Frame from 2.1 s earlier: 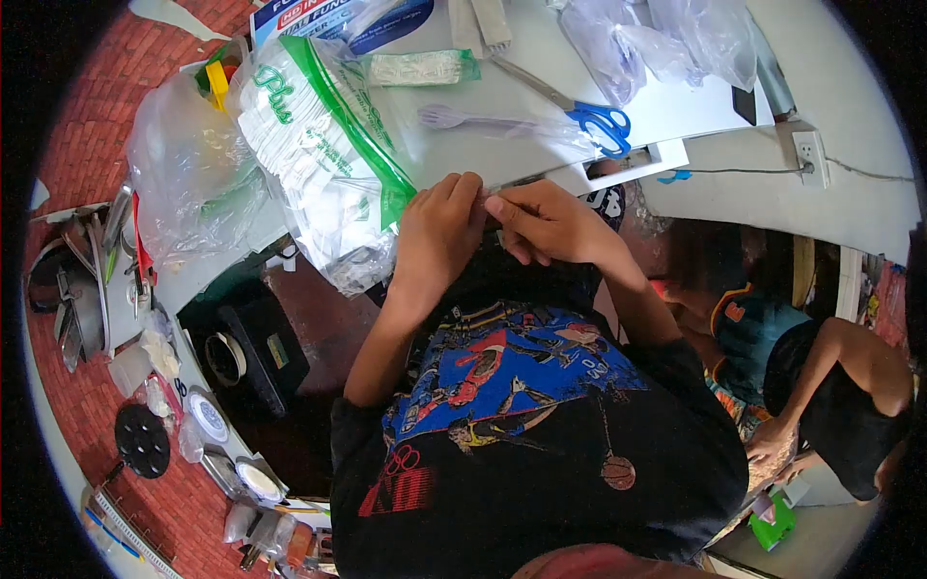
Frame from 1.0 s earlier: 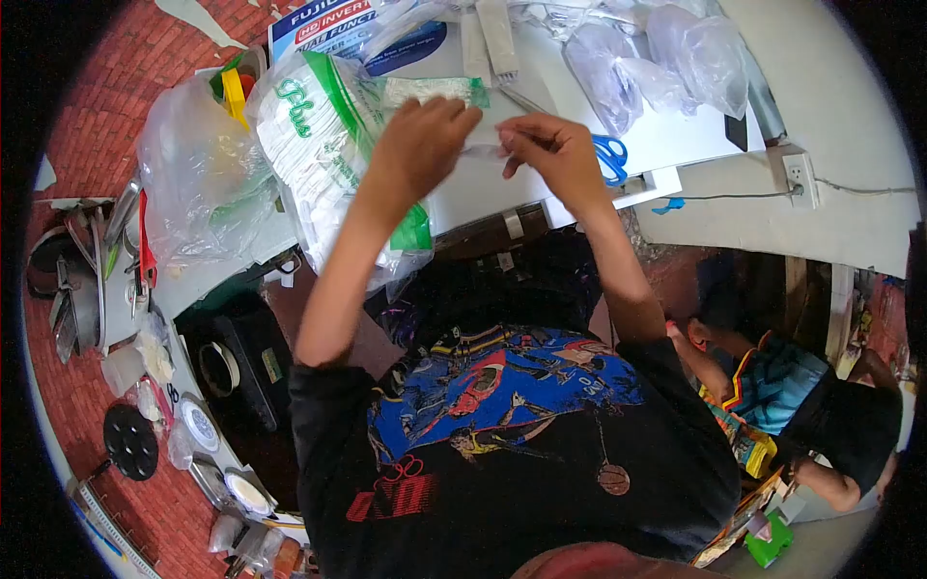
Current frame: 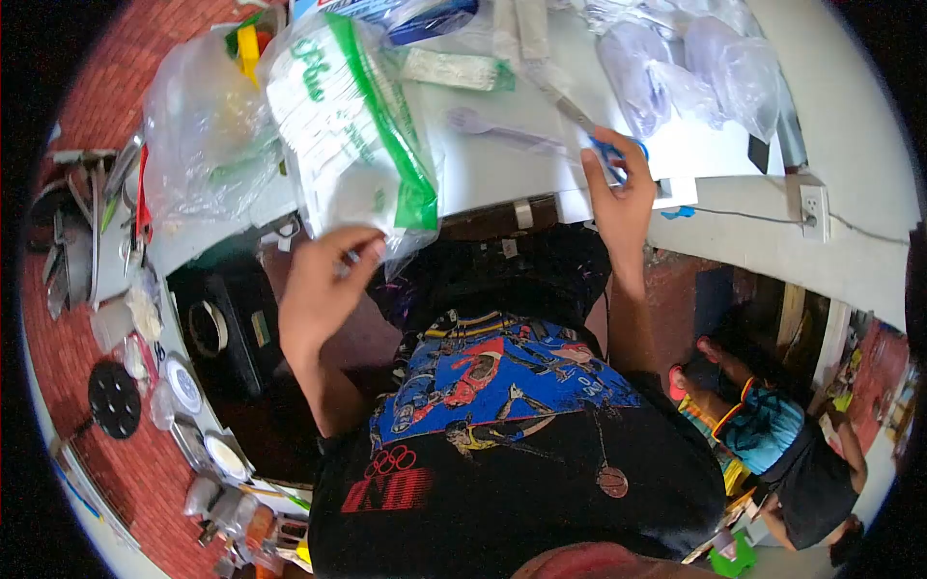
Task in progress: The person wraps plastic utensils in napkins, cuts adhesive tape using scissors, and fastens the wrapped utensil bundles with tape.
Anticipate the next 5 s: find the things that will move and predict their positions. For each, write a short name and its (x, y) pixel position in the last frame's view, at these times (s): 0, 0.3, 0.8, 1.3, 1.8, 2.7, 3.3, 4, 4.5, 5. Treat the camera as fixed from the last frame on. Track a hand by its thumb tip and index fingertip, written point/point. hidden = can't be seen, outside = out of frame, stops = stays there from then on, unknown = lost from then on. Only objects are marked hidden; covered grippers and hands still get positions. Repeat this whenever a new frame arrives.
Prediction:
white paper napkin: hidden hidden hidden hidden hidden (366, 258) (364, 253) (366, 244) (362, 244) (329, 244)
left hand: (377, 249)/(377, 238) (366, 260)/(363, 243) (385, 237)/(382, 227) (370, 237)/(369, 229) (359, 249)/(353, 248) (360, 257)/(359, 258) (354, 252)/(354, 250) (360, 251)/(350, 243) (356, 257)/(350, 248) (318, 257)/(314, 247)
right hand: (587, 153)/(599, 132) (562, 187)/(566, 168) (562, 229)/(564, 214) (559, 228)/(559, 213) (516, 241)/(512, 228) (371, 268)/(380, 256) (374, 245)/(383, 253) (374, 245)/(379, 253) (369, 246)/(369, 247) (371, 244)/(376, 249)

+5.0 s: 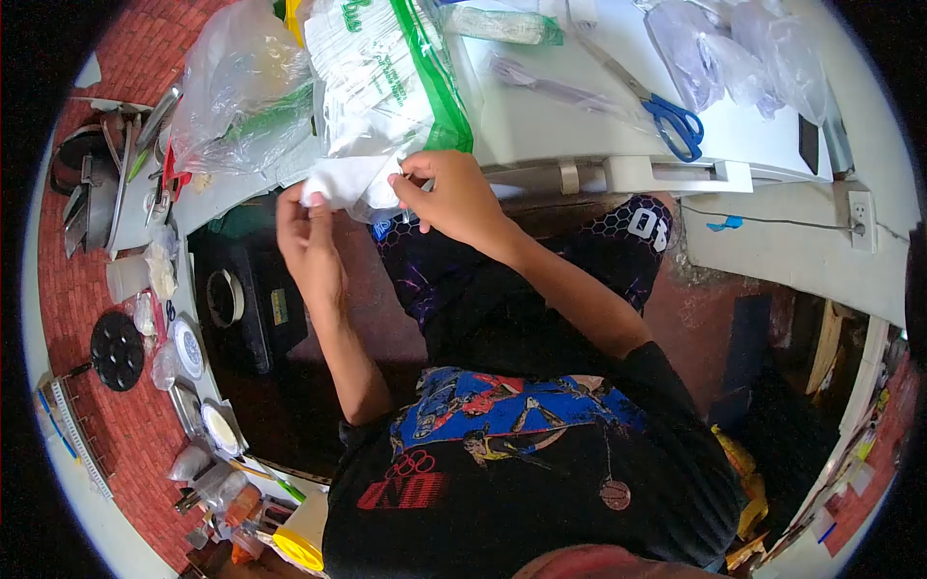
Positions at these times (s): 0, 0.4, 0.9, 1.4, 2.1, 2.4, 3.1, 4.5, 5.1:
white paper napkin: (345, 181) (283, 236) (455, 194) (520, 184) (581, 209) (604, 202) (590, 207) (618, 266) (599, 297)
left hand: (330, 192)/(328, 183) (264, 294)/(245, 297) (458, 225)/(455, 213) (547, 226)/(554, 190) (566, 187)/(569, 147) (583, 194)/(576, 183) (595, 176)/(589, 162) (581, 249)/(570, 257) (604, 288)/(616, 266)
right hand: (392, 183)/(398, 194) (405, 207)/(412, 206) (488, 210)/(484, 190) (556, 214)/(557, 181) (605, 201)/(598, 181) (614, 204)/(614, 168) (599, 226)/(589, 217) (645, 288)/(635, 281) (632, 302)/(615, 310)

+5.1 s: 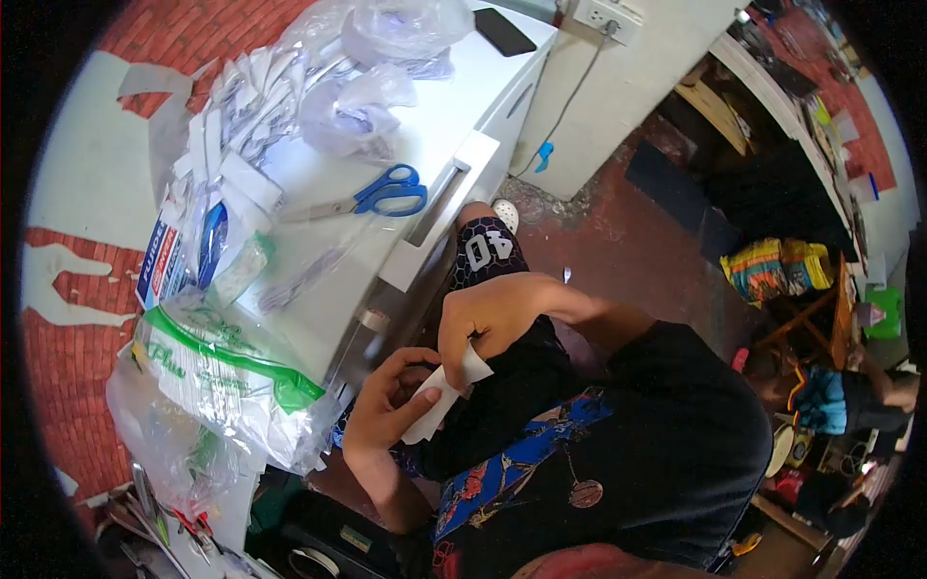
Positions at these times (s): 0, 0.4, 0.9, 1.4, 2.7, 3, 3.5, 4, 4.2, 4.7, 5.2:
white paper napkin: (443, 394) (430, 355) (419, 307) (424, 270) (446, 242) (445, 217) (440, 189) (443, 216) (445, 219) (440, 208) (437, 199)
left hand: (438, 387)/(437, 358) (435, 367)/(442, 354) (409, 324)/(414, 313) (427, 274)/(423, 263) (423, 237)/(416, 204) (419, 213)/(402, 166) (394, 238)/(383, 202) (394, 239)/(380, 206) stops
right hand: (471, 368)/(462, 389) (481, 360)/(411, 313) (418, 302)/(405, 296) (437, 291)/(429, 279) (458, 262)/(440, 249) (449, 255)/(451, 249) (421, 205)/(425, 198) (415, 219)/(423, 214) (415, 230)/(421, 217) (415, 222)/(414, 208) (415, 222)/(418, 205)

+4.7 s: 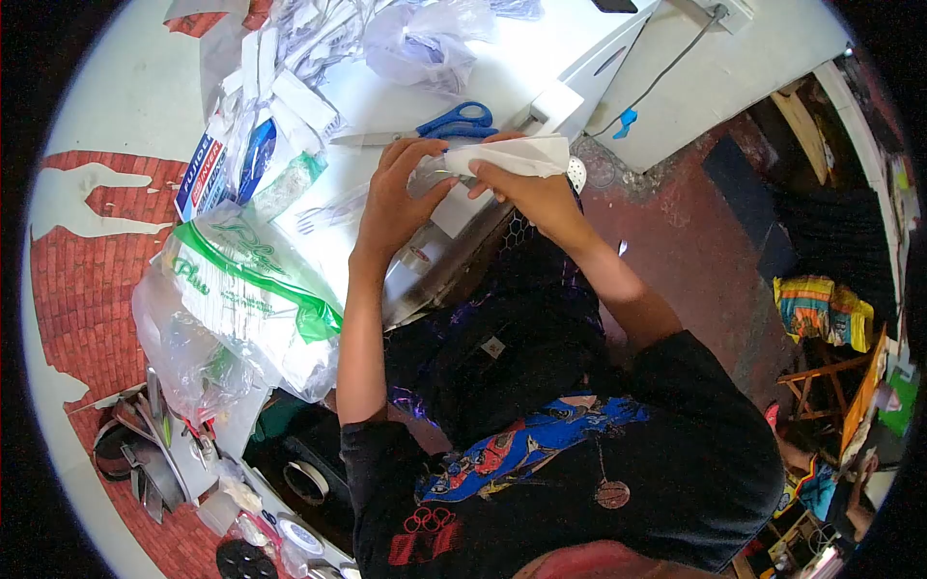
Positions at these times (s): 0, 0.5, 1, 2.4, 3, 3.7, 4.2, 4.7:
white paper napkin: (507, 158) (505, 147) (495, 136) (504, 151) (500, 154) (495, 159) (473, 174) (464, 182)
clear sleeve with plastic utensils: (345, 208) (344, 209) (344, 210) (347, 212) (347, 213) (350, 211) (351, 214) (330, 222)
left hand: (451, 183)/(445, 146) (453, 181)/(443, 149) (454, 183)/(443, 146) (455, 178)/(445, 144) (459, 183)/(446, 149) (461, 200)/(458, 154) (453, 210)/(455, 158) (425, 191)/(424, 167)
right hand: (476, 168)/(478, 152) (477, 167)/(484, 149) (476, 156)/(481, 144) (471, 160)/(485, 150) (469, 162)/(469, 159) (475, 163)/(467, 158) (480, 150)/(431, 157) (446, 186)/(431, 157)

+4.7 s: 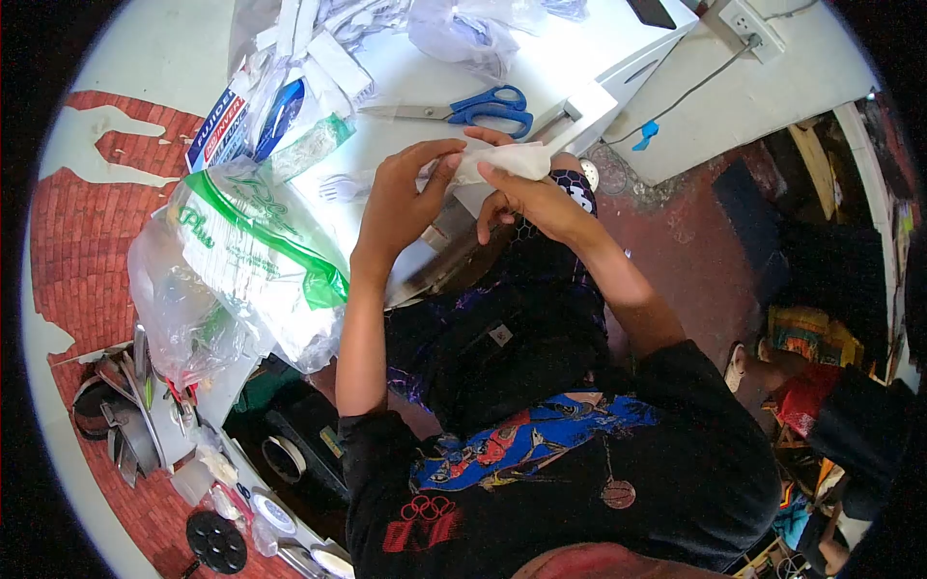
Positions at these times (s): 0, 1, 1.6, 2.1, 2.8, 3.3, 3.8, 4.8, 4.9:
white paper napkin: (500, 162) (498, 160) (483, 174) (466, 173) (367, 164) (319, 145) (310, 137) (320, 254) (357, 252)
clear sleeve with plastic utensils: (356, 184) (349, 177) (354, 177) (354, 177) (363, 165) (319, 145) (312, 140) (321, 252) (358, 251)
left hand: (460, 166)/(460, 142) (468, 158)/(466, 139) (476, 163)/(479, 143) (478, 159)/(479, 144) (461, 153)/(465, 128) (314, 183)/(309, 162) (255, 232)/(250, 215) (272, 240)/(255, 215) (313, 230)/(280, 193)
right hand: (484, 162)/(468, 134) (526, 164)/(511, 144) (495, 169)/(498, 152) (483, 167)/(494, 132) (471, 151)/(476, 114) (314, 60)/(269, 17) (262, 22)/outside (269, 133)/(239, 82) (299, 153)/(267, 111)

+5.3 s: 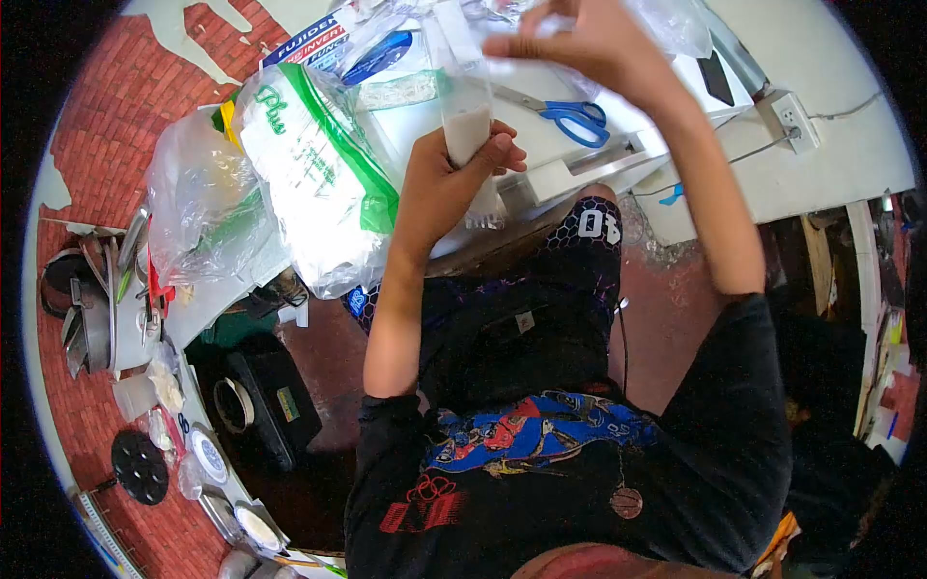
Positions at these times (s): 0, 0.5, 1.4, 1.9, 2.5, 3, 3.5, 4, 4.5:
white paper napkin: (468, 142) (495, 131) (470, 83) (460, 108) (437, 145) (413, 118) (411, 156) stops
clear sleeve with plastic utensils: (468, 138) (495, 131) (481, 90) (472, 122) (445, 143) (420, 119) (419, 159) stops
small roll of clear tape: (496, 205) (496, 205) (496, 205) (496, 205) (496, 205) (496, 205) (495, 206) (499, 249) (508, 252)
left hand: (503, 133)/(509, 136) (518, 177)/(526, 174) (493, 118)/(477, 94) (477, 135)/(474, 123) (445, 167)/(435, 160) (431, 166)/(423, 149) (479, 231)/(475, 209) (501, 247)/(491, 231) (493, 236)/(494, 227)
right hand: (507, 51)/(499, 7) (495, 60)/(454, 44) (480, 43)/(463, 34) (460, 65)/(446, 64) (460, 44)/(453, 44) (505, 236)/(512, 210) (495, 214)/(503, 217) (503, 253)/(507, 258) (516, 260)/(519, 254)

